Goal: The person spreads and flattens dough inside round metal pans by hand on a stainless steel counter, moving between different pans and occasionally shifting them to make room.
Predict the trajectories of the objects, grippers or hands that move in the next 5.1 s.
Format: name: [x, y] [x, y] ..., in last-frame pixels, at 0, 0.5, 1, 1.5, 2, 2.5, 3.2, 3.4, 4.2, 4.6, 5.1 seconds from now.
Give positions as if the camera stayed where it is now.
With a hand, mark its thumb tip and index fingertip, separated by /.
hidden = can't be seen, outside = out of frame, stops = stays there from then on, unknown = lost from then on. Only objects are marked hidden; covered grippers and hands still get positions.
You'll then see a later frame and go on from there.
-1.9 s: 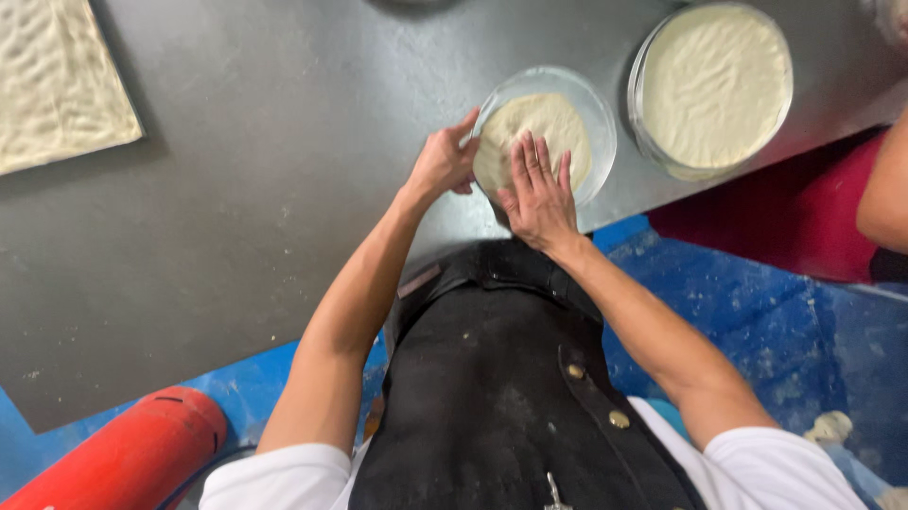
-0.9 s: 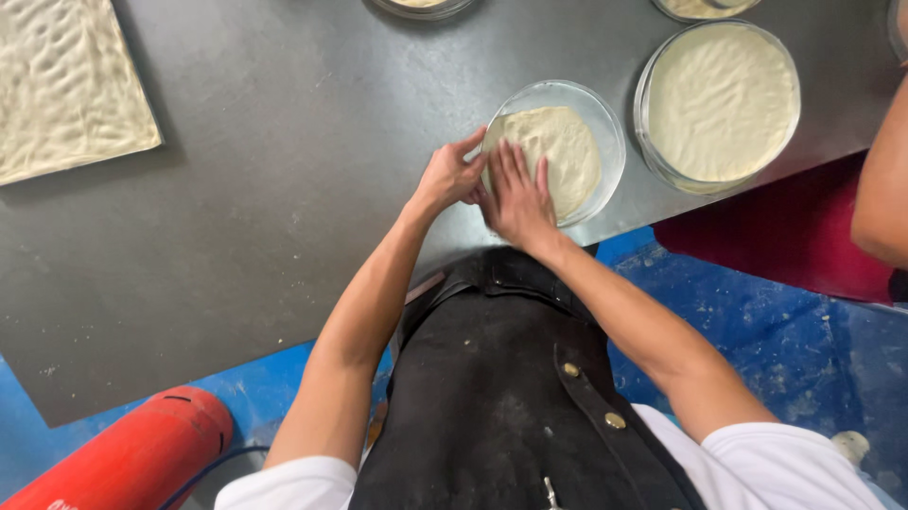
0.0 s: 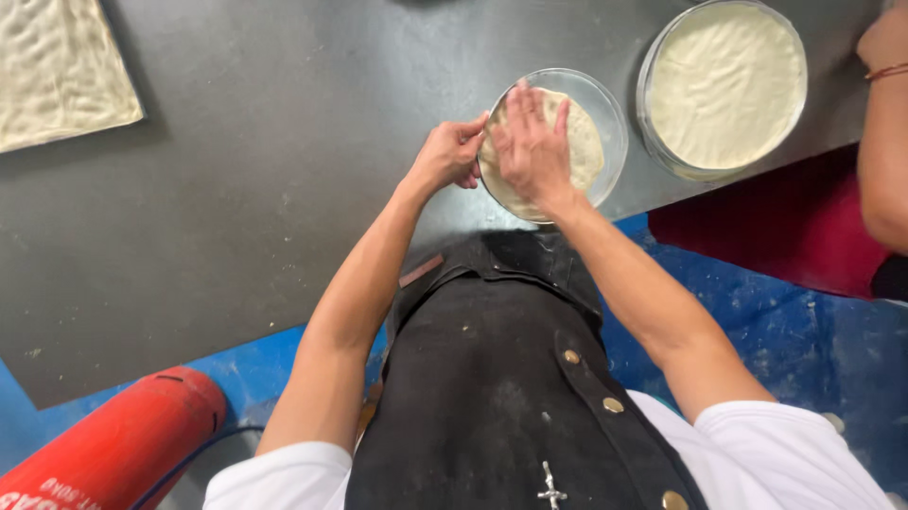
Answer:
round metal pan with dough: [552, 146] [527, 139] [533, 126] [526, 137] [528, 152] [531, 146] [536, 135] [541, 133] [516, 146] [514, 140] [514, 160]
left hand: [486, 141]/[494, 138] [448, 131]/[441, 111] [495, 191]/[498, 142] [495, 145]/[492, 105] [461, 129]/[468, 101] [469, 132]/[473, 103] [469, 123]/[476, 103] [469, 123]/[472, 94] [456, 139]/[449, 106] [497, 204]/[499, 158] [503, 172]/[506, 121]
right hand: [495, 144]/[512, 110] [542, 126]/[555, 88] [500, 191]/[510, 151] [513, 203]/[516, 157] [495, 157]/[520, 114] [483, 140]/[494, 100] [476, 128]/[482, 96] [476, 157]/[490, 114] [538, 168]/[550, 124] [504, 182]/[511, 151] [507, 164]/[519, 124]

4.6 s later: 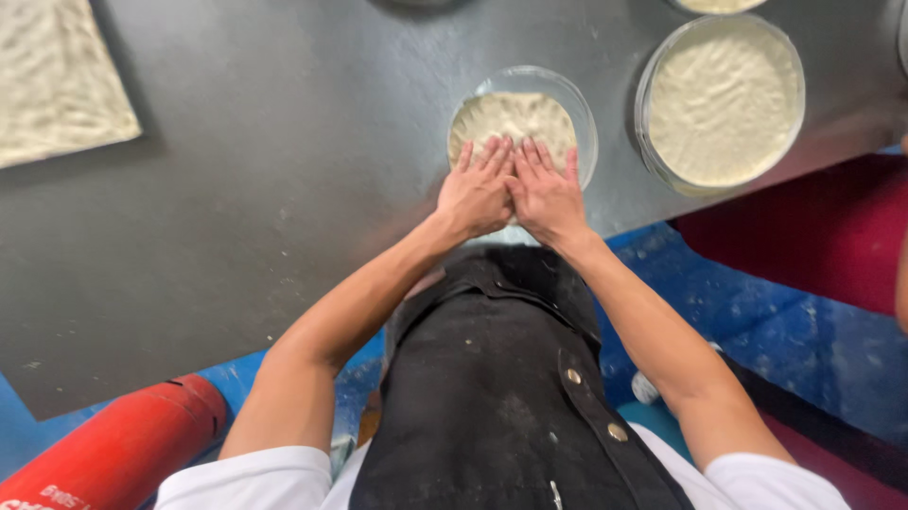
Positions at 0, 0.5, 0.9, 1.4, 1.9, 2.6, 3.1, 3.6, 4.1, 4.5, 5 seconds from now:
round metal pan with dough: [522, 142] [522, 162] [516, 162] [520, 164] [518, 162] [529, 150] [528, 162] [529, 167] [524, 169] [527, 156] [529, 167]
left hand: [503, 205]/[506, 159] [511, 173]/[515, 122] [505, 124]/[497, 92] [461, 139]/[472, 115] [460, 137]/[473, 119] [459, 147]/[465, 108] [459, 148]/[471, 112] [462, 151]/[473, 116] stops
right hand: [511, 183]/[519, 152] [514, 165]/[528, 126] [523, 129]/[539, 97] [487, 163]/[498, 126] [463, 165]/[473, 128] [489, 142]/[504, 105] [538, 204]/[574, 162] [544, 170]/[583, 138] [523, 154]/[554, 111] [509, 142]/[529, 96] [480, 152]/[497, 109]

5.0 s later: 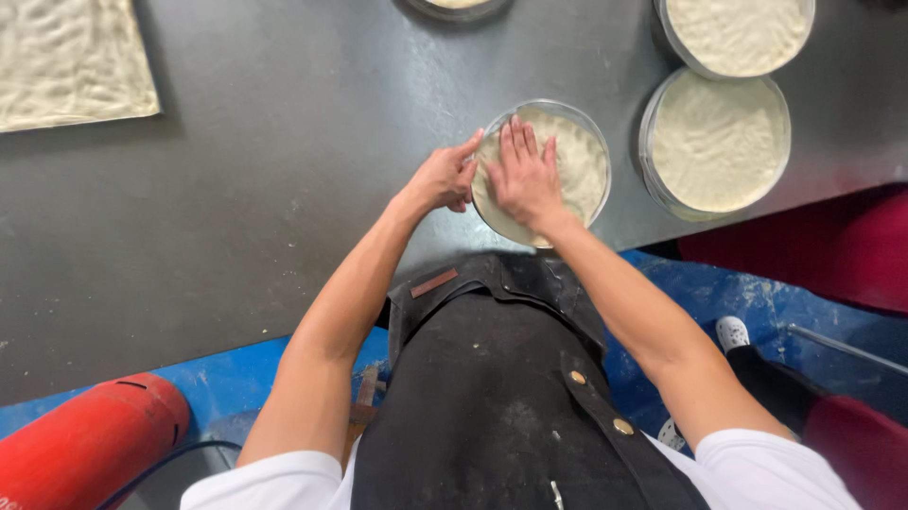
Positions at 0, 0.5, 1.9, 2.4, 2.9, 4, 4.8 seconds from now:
round metal pan with dough: [539, 173] [540, 166] [511, 151] [517, 158] [512, 152] [501, 146] [498, 136]
left hand: [474, 156]/[484, 122] [474, 149]/[488, 116] [530, 201]/[540, 154] [538, 171]/[554, 122] [524, 145]/[532, 99] [502, 187]/[501, 135] [491, 171]/[492, 119]
right hand: [491, 154]/[510, 113] [472, 171]/[484, 132] [536, 189]/[547, 159] [537, 173]/[558, 135] [538, 153]/[556, 119] [494, 181]/[511, 138] [501, 167]/[517, 123]

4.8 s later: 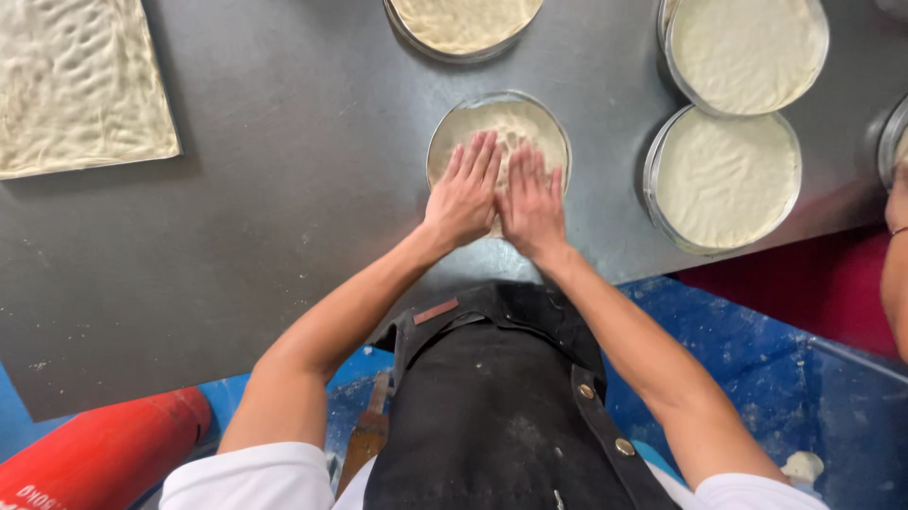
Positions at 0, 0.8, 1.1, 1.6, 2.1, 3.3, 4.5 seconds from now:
round metal pan with dough: [498, 163] [489, 219] [498, 212] [504, 194] [514, 193] [525, 167] [522, 175]
left hand: [491, 197]/[493, 147] [474, 184]/[467, 149] [447, 166]/[456, 154] [449, 162]/[455, 154] [449, 164]/[455, 154] [456, 168]/[458, 146] outside
right hand: [501, 193]/[517, 151] [480, 195]/[493, 155] [472, 195]/[486, 155] [451, 183]/[463, 148] [453, 210]/[457, 169] [466, 160]/[478, 127] [494, 206]/[511, 167]

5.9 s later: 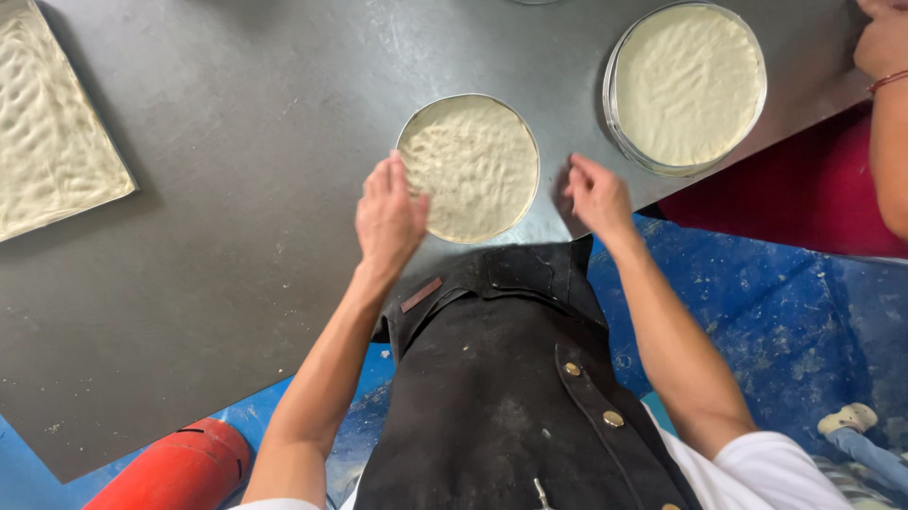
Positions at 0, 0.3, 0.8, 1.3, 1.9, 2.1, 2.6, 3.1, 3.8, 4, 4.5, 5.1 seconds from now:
round metal pan with dough: [467, 169] [468, 166] [460, 173] [437, 164] [459, 160] [462, 158] [452, 146] [452, 150] [450, 153] [447, 153] [444, 152] [448, 145]
left hand: [428, 192]/[398, 149] [505, 213]/[494, 163] [479, 177]/[467, 137] [464, 187]/[454, 137] [496, 175]/[485, 127] [498, 163]/[488, 113] [494, 149]/[482, 102] [499, 160]/[483, 115] [484, 139]/[460, 107] [485, 151]/[462, 109] [587, 61]/outside outside
right hand: [575, 165]/[577, 146] [532, 188]/[539, 156] [528, 197]/[535, 168] [489, 178]/[498, 147] [516, 178]/[522, 152] [519, 174]/[526, 147] [511, 175]/[517, 153] [514, 174]/[522, 150] [513, 177]/[519, 154] [510, 175]/[516, 151] stops

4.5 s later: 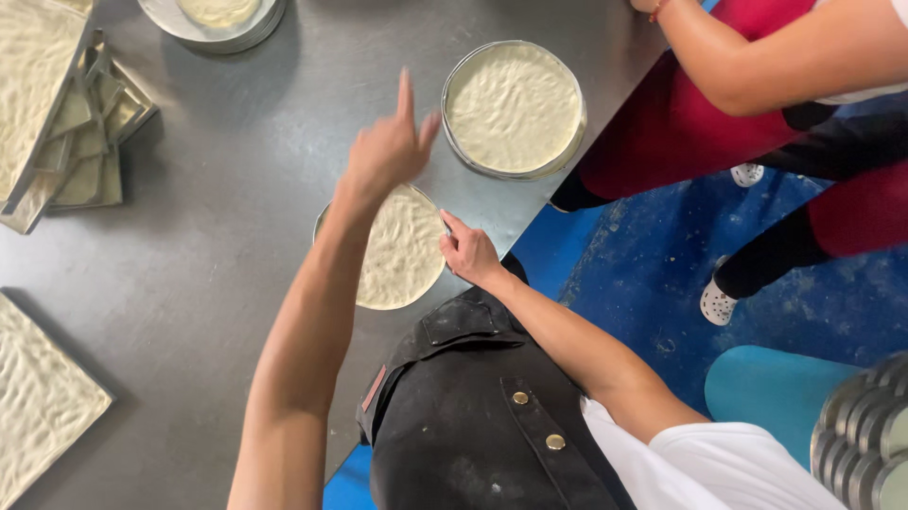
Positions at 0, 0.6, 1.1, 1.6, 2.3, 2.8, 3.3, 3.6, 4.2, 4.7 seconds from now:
round metal pan with dough: [382, 245] [382, 238] [377, 237] [385, 250] [401, 247] [397, 249] [395, 260] [389, 254] [398, 258] [397, 263]
left hand: [439, 127]/[402, 77] outside outside [733, 52]/[716, 105] [410, 222]/[372, 191] [417, 243]/[392, 214] [418, 235]/[391, 210] [426, 240]/[402, 212] [438, 255]/[418, 223] [435, 252]/[413, 223]
right hand: [444, 237]/[444, 213] [445, 233]/[446, 209] [439, 232]/[440, 209] [437, 237]/[436, 218] [460, 247]/[460, 223] [459, 243]/[458, 219] [456, 250]/[456, 228] stops

